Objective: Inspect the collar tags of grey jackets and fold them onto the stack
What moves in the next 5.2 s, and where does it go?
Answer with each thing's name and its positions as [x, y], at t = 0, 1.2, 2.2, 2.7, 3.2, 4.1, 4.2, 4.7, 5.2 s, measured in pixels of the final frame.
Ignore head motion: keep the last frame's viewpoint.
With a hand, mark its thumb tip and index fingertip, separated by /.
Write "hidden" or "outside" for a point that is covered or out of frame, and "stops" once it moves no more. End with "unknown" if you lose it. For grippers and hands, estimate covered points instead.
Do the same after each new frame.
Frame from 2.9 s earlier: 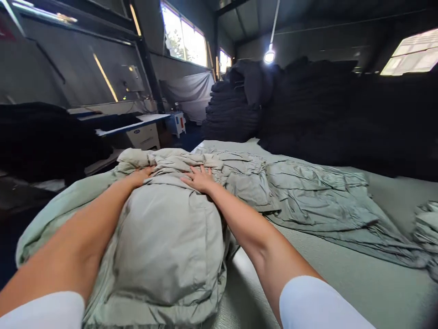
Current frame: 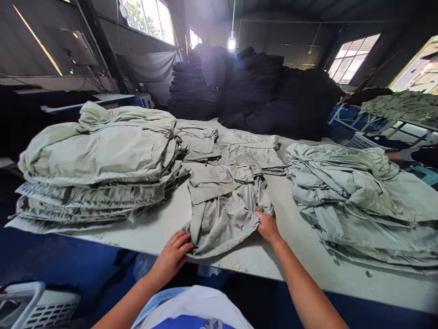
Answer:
grey hooded zip jacket: [224, 203] [217, 260] [223, 256] [219, 233] [217, 253] [216, 251] [218, 252] [217, 247] [215, 261]
left hand: [186, 255]/[195, 248] [211, 219]/[215, 209] [204, 225]/[203, 214] [172, 201]/[176, 196] [194, 244]/[200, 232] [212, 205]/[210, 198] [213, 210]/[212, 206] [208, 211]/[206, 191] [207, 235]/[211, 219]
right hand: [254, 218]/[251, 222] [232, 226]/[228, 225] [239, 231]/[240, 213] [272, 216]/[274, 208] [238, 252]/[237, 239] [240, 212]/[249, 208] [239, 216]/[245, 213] [240, 208]/[247, 191] [227, 232]/[230, 222]

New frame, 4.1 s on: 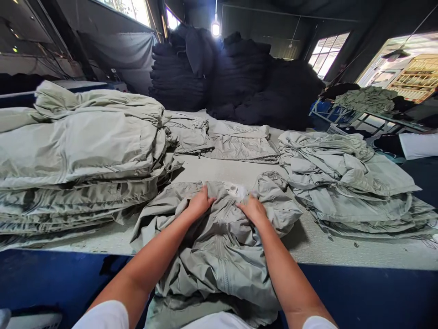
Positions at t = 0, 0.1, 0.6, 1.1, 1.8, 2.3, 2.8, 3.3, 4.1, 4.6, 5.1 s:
grey hooded zip jacket: [219, 242] [221, 243] [221, 238] [220, 252] [222, 247] [222, 241] [222, 235] [222, 239] stops
left hand: [212, 197]/[208, 190] [213, 202]/[211, 197] [209, 202]/[204, 182] [210, 227]/[212, 211] [223, 197]/[221, 179] [218, 200]/[218, 193] [217, 194]/[218, 195] [219, 197]/[223, 194] [221, 196]/[224, 199] [216, 205]/[215, 206] [213, 188]/[211, 187]
right hand: [240, 202]/[249, 197] [240, 206]/[245, 202] [242, 197]/[248, 179] [231, 222]/[232, 212] [235, 189]/[230, 185] [227, 191]/[227, 188] [226, 190]/[224, 190] [226, 199]/[228, 196] [231, 205]/[228, 206] [227, 209]/[226, 209] [229, 189]/[231, 192]

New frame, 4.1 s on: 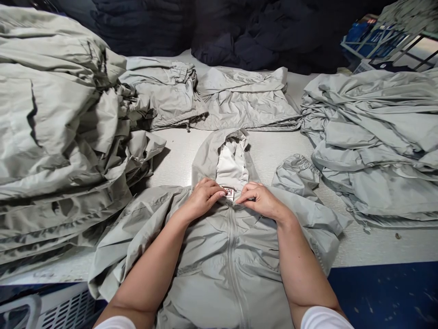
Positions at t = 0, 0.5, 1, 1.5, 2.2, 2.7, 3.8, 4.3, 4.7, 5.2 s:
grey hooded zip jacket: [231, 254] [231, 257] [228, 245] [230, 230] [235, 228] [234, 222] [242, 240] [239, 245] [232, 235] [235, 239]
left hand: [223, 192]/[228, 192] [217, 204]/[216, 204] [212, 176]/[210, 174] [216, 196]/[216, 179] [213, 205]/[212, 186] [129, 210]/[132, 196] [197, 250]/[209, 247] [159, 219]/[169, 204] [148, 217]/[147, 203] [140, 213]/[145, 196]
right hand: [238, 202]/[234, 204] [233, 210]/[231, 209] [234, 175]/[237, 179] [234, 194]/[237, 176] [236, 193]/[239, 177] [244, 220]/[244, 200] [261, 215]/[254, 197] [239, 193]/[238, 182] [257, 193]/[277, 175] [272, 179]/[267, 183]

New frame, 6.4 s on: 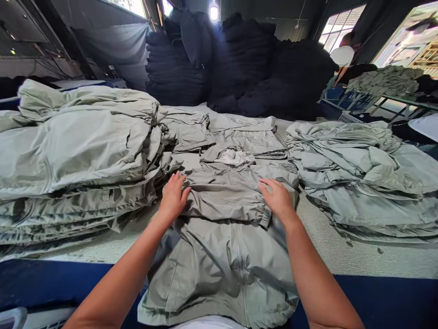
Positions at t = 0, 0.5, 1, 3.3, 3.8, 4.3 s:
grey hooded zip jacket: [229, 233] [228, 233] [232, 235] [226, 246] [225, 254] [230, 238]
left hand: [190, 187]/[188, 176] [216, 210]/[217, 192] unknown
right hand: [256, 184]/[255, 180] [274, 177]/[280, 166] [279, 178]/[275, 177] [253, 221]/[242, 215] [246, 236]/[239, 236] [252, 186]/[252, 174]

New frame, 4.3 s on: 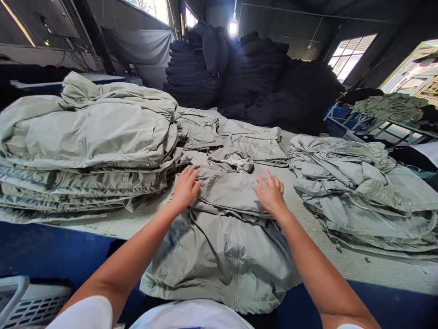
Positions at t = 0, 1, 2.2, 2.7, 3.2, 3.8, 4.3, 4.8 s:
grey hooded zip jacket: [229, 233] [229, 207] [227, 207] [191, 184] [147, 157] [169, 177] [171, 174] [169, 171]
left hand: [201, 184]/[201, 173] [88, 265]/[105, 248] [212, 166]/[214, 166] unknown
right hand: [254, 188]/[255, 178] [235, 192]/[237, 185] [252, 182]/[250, 180] unknown

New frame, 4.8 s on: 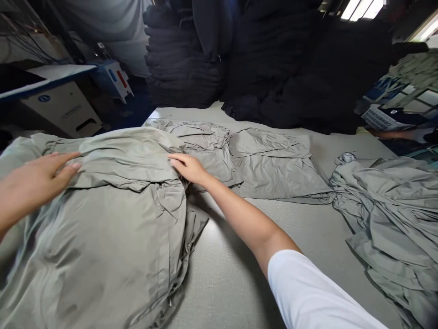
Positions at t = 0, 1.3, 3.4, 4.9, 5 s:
grey hooded zip jacket: [205, 148] [222, 168] outside outside outside
left hand: [78, 161]/[84, 149] [202, 220]/[198, 208] outside outside/[251, 316] outside/[249, 320]
right hand: [171, 159]/[164, 154] [275, 183]/[271, 190] outside outside/[274, 321] outside/[277, 326]

